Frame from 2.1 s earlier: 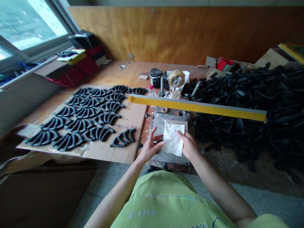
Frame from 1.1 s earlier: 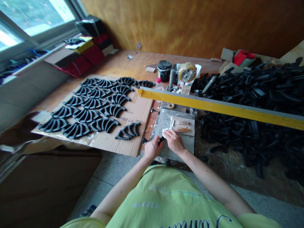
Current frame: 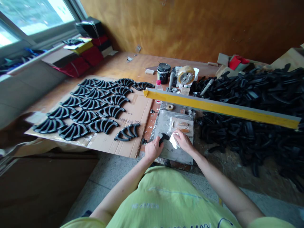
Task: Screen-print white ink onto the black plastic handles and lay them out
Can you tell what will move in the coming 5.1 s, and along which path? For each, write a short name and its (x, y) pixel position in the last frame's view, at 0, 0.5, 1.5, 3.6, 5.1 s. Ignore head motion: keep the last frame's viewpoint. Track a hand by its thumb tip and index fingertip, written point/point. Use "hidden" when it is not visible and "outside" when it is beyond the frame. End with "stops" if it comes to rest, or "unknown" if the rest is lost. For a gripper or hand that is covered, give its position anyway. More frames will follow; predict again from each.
yellow-edged screen printing frame: (207, 106) (207, 106) (207, 106) (188, 122) (177, 135)
small squeegee: (185, 91) (185, 91) (185, 91) (185, 91) (182, 124)
left hand: (162, 143)/(159, 141) (162, 143)/(159, 142) (161, 142)/(160, 142) (152, 105)/(159, 105) (158, 130)/(157, 127)
right hand: (174, 134)/(172, 134) (167, 136)/(168, 137) (204, 104)/(203, 99) (214, 115)/(210, 114) (184, 127)/(180, 129)

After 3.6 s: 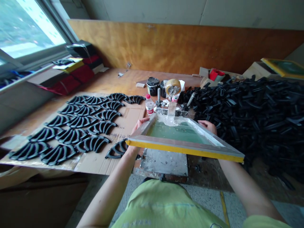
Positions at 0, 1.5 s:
yellow-edged screen printing frame: (177, 134) (168, 147)
small squeegee: (171, 110) (172, 136)
left hand: (140, 122)/(148, 120) (150, 144)/(149, 140)
right hand: (200, 124)/(198, 123) (174, 138)/(171, 140)

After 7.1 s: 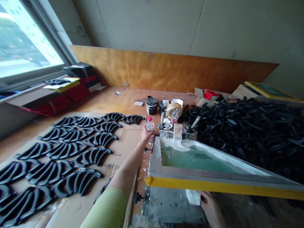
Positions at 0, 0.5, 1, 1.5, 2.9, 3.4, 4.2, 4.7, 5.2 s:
white tissue: (193, 197) (196, 191) (192, 177) (193, 184) (192, 187) (204, 204) (211, 200) (216, 196) (170, 187)
small plastic bottle with pink cap: hidden (141, 124) (141, 180) (146, 204) (143, 177) (149, 125) stops
black plastic handle: hidden hidden (180, 165) (180, 165) hidden hidden hidden (180, 175) (160, 193)
right hand: (199, 199)/(195, 196) (197, 183)/(196, 182) (195, 179)/(192, 169) (197, 183)/(191, 175) (197, 182)/(192, 179) (208, 198)/(203, 194) (215, 197)/(208, 190) (220, 195)/(213, 188) (178, 189)/(168, 185)

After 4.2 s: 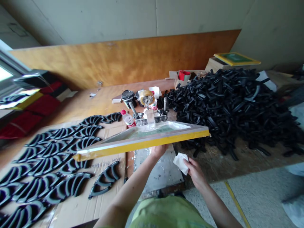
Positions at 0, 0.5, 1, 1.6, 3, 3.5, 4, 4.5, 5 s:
yellow-edged screen printing frame: (150, 136) (150, 136) (150, 136) (150, 136) (150, 136) (150, 136) (150, 136) (150, 136) (152, 154)
white tissue: (181, 163) (187, 159) (148, 163) (145, 169) (173, 112) hidden hidden hidden hidden
black plastic handle: hidden (155, 152) (143, 171) (143, 173) (142, 176) (181, 142) hidden hidden hidden
left hand: (167, 144)/(168, 140) (160, 159)/(161, 155) (145, 179)/(141, 173) (145, 178)/(142, 174) (144, 177)/(141, 175) (184, 146)/(181, 144) (165, 161)/(165, 158) (127, 154)/(129, 150) (114, 148)/(127, 146)
right hand: (183, 159)/(181, 157) (189, 157)/(186, 154) (154, 163)/(146, 163) (152, 170)/(142, 170) (172, 116)/(170, 109) (189, 116)/(192, 115) (188, 117)/(188, 115) (161, 146)/(156, 144) unknown

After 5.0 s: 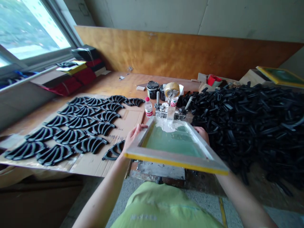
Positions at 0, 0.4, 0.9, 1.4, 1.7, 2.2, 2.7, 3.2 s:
yellow-edged screen printing frame: (171, 142) (166, 151) (165, 150) (166, 152) (166, 153) (175, 124) stops
small squeegee: (171, 113) (169, 124) (169, 140) (170, 140) (170, 117) (171, 109) stops
black plastic handle: hidden hidden hidden hidden hidden (169, 138) (133, 155) (100, 161)
left hand: (140, 126)/(147, 128) (148, 144)/(146, 139) (147, 145)/(147, 141) (147, 144)/(146, 141) (143, 137)/(146, 135) (143, 121)/(148, 121) (127, 151)/(133, 156) (106, 161)/(111, 170)

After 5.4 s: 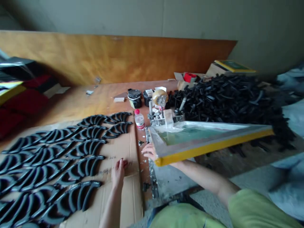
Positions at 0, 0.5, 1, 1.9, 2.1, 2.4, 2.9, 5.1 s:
yellow-edged screen printing frame: (197, 136) (197, 136) (197, 136) (183, 164) (181, 163) (181, 163) (186, 166) (186, 159)
small squeegee: (169, 117) (169, 117) (169, 117) (171, 130) (174, 140) (182, 152) (173, 134) (176, 125)
black plastic handle: hidden hidden (183, 149) hidden hidden hidden hidden (142, 178)
left hand: (123, 159)/(124, 159) (140, 165)/(139, 165) (149, 160)/(147, 157) (161, 168)/(151, 159) (160, 167)/(154, 160) (161, 168)/(154, 160) (161, 167)/(153, 159) (157, 162)/(158, 156)
right hand: (147, 152)/(144, 149) (207, 136)/(206, 135) (179, 149)/(175, 150) (173, 132)/(170, 128) (176, 141)/(174, 142) (183, 149)/(180, 152) (173, 137)/(168, 131) (194, 126)/(190, 125)

